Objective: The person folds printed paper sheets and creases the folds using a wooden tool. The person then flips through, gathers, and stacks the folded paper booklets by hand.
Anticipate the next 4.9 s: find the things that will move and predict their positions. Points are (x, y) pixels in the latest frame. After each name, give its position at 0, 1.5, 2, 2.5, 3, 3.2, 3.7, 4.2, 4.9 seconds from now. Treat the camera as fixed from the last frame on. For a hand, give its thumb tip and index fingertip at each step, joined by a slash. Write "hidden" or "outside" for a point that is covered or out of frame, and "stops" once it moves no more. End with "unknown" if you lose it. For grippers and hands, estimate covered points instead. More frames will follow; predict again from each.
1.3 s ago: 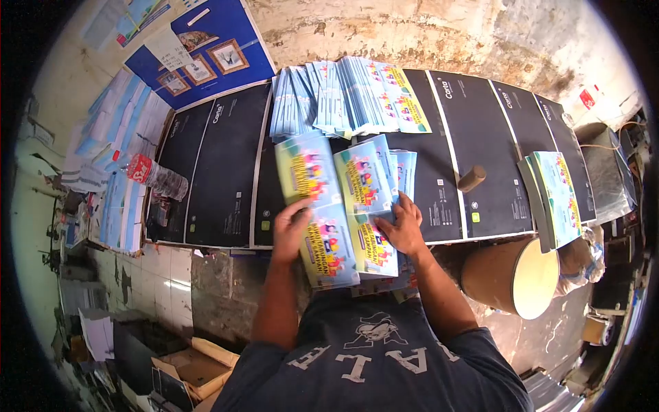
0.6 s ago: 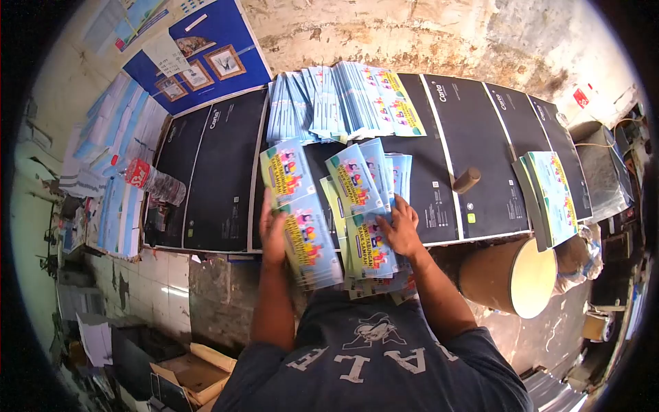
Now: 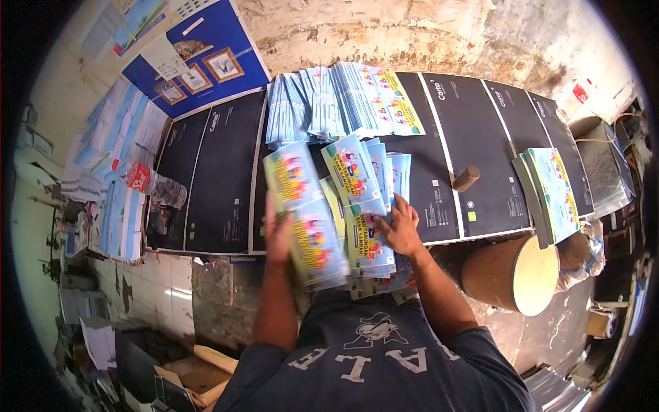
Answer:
stack of folded colorful booklets: (345, 214) (353, 214) (349, 214) (348, 212) (349, 212) (355, 213) (355, 215) (359, 214) (362, 211)
left hand: (296, 214)/(282, 189) (276, 208)/(293, 205) (283, 214)/(287, 203) (284, 208)/(274, 188) (306, 202)/(299, 185) (315, 203)/(320, 196) (325, 206)/(328, 210) (336, 207)/(336, 211) (346, 208)/(326, 186)

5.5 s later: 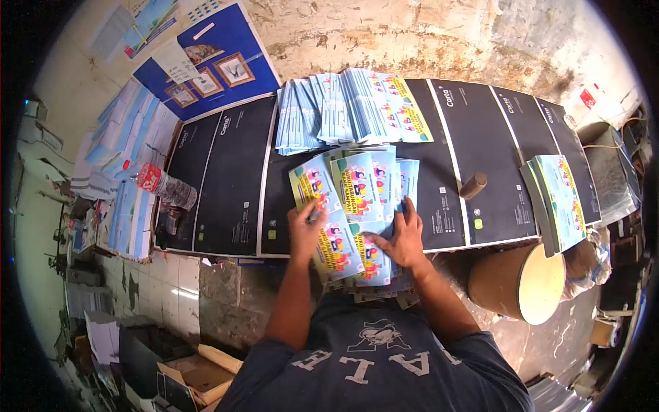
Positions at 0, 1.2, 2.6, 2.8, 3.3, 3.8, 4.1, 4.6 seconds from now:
stack of folded colorful booklets: (360, 218) (330, 215) (317, 234) (320, 235) (326, 203) (346, 203) (347, 208) (338, 208)
left hand: (325, 215)/(312, 202) (319, 219)/(311, 201) (327, 269)/(339, 267) (331, 273)/(343, 267) (361, 236)/(348, 183) (348, 216)/(341, 180) (351, 232)/(347, 186) (349, 225)/(346, 204)
right hand: (371, 237)/(394, 210) (333, 174)/(351, 172) (321, 253)/(344, 217) (339, 252)/(346, 228) (383, 222)/(372, 186) (385, 211)/(383, 184) (389, 232)/(384, 184) (371, 221)/(382, 204)

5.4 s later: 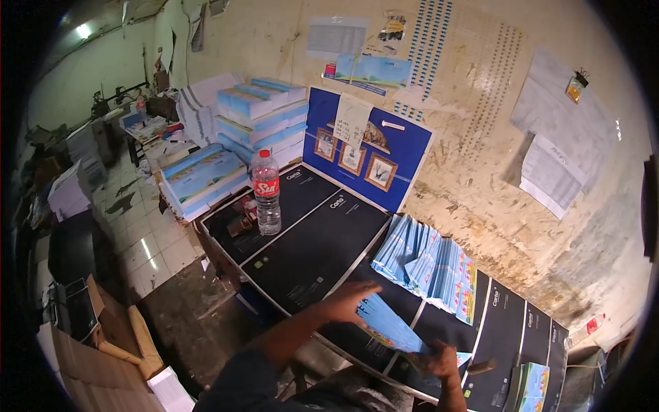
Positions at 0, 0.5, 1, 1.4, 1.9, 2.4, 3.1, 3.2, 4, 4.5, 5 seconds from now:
stack of folded colorful booklets: (396, 330) (400, 332) (399, 338) (392, 333) (394, 332) (408, 335) (406, 345) (405, 344) (408, 351) (404, 348) (408, 339)
left hand: (361, 329)/(380, 298) (377, 336)/(379, 295) (380, 339)/(392, 314) (364, 326)/(370, 316) (354, 318)/(355, 312) (370, 328)/(371, 310) (369, 345)/(370, 324) (367, 342)/(370, 325) (369, 342)/(372, 328) (371, 339)/(370, 332) (381, 329)/(379, 306)
right hand: (418, 360)/(429, 346) (415, 364)/(429, 337) (416, 369)/(429, 350) (414, 367)/(428, 342) (437, 361)/(445, 347) (462, 358)/(453, 341) (431, 372)/(446, 355) (431, 370)/(446, 355) (376, 344)/(400, 313) (413, 359)/(419, 344) (423, 358)/(430, 348)

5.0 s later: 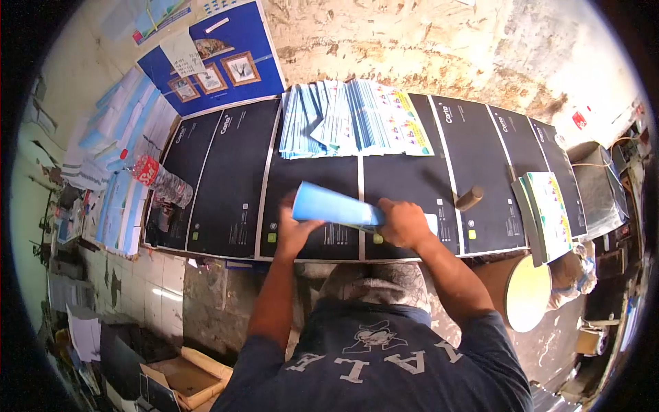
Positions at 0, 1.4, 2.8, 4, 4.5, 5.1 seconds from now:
stack of folded colorful booklets: (355, 212) (352, 225) (334, 206) (388, 219) (418, 129) (411, 132)
left hand: (321, 218)/(304, 195) (349, 228)/(340, 231) (332, 222)/(329, 220) (339, 222)/(332, 212) (415, 113)/(409, 113) (401, 113)/(381, 94)
right hand: (383, 226)/(386, 211) (340, 174)/(348, 160) (352, 221)/(379, 201) (440, 226)/(441, 214) (518, 207)/(532, 194) (536, 227)/(549, 219)

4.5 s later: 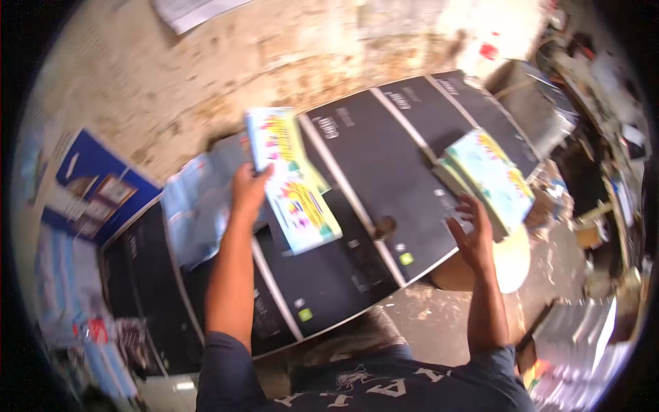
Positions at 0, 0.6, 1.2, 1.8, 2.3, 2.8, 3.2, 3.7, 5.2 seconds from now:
batch of printed sheets with white backs: hidden (492, 168) (493, 170) (493, 171) (497, 174) (413, 290) (267, 330) (274, 309) (301, 331)
left hand: (274, 171)/(270, 170) (265, 171)/(236, 159) (236, 306)/(223, 297) (239, 322)/(228, 315) (238, 324)/(230, 317) (261, 341)/(234, 313) (230, 345)/(227, 334) (235, 341)/(231, 330) (258, 367)/(255, 353)
right hand: (447, 223)/(460, 195) (481, 207)/(495, 189) (486, 201)/(496, 190) (487, 202)/(496, 191) (491, 197)/(496, 187) (481, 262)/(469, 245) (289, 325)/(272, 310) (332, 291)/(331, 278) (370, 310)/(355, 303)

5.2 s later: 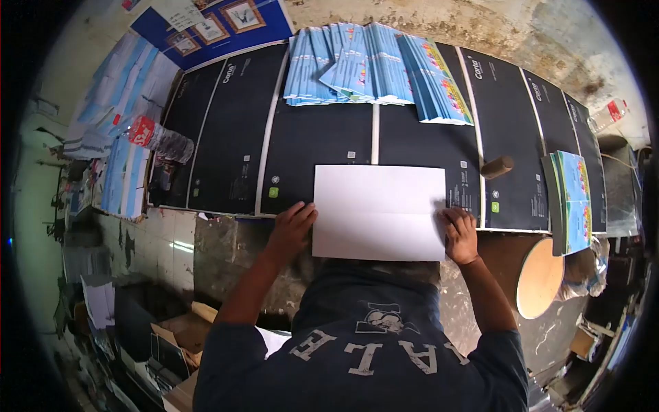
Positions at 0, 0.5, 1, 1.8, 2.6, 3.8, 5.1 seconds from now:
batch of printed sheets with white backs: (379, 212) (381, 212) (382, 212) (382, 189) (397, 181) (376, 176) (377, 176)
left hand: (304, 231)/(316, 213) (316, 230)/(317, 210) (318, 230)/(316, 211) (328, 200)/(307, 197) (364, 183)/(399, 191) (359, 169)/(363, 144) (380, 167)/(377, 142)
right hand: (448, 231)/(442, 214) (447, 232)/(446, 217) (446, 231)/(446, 216) (433, 202)/(451, 207) (432, 188)/(451, 209) (370, 173)/(379, 149) (373, 185)/(376, 155)

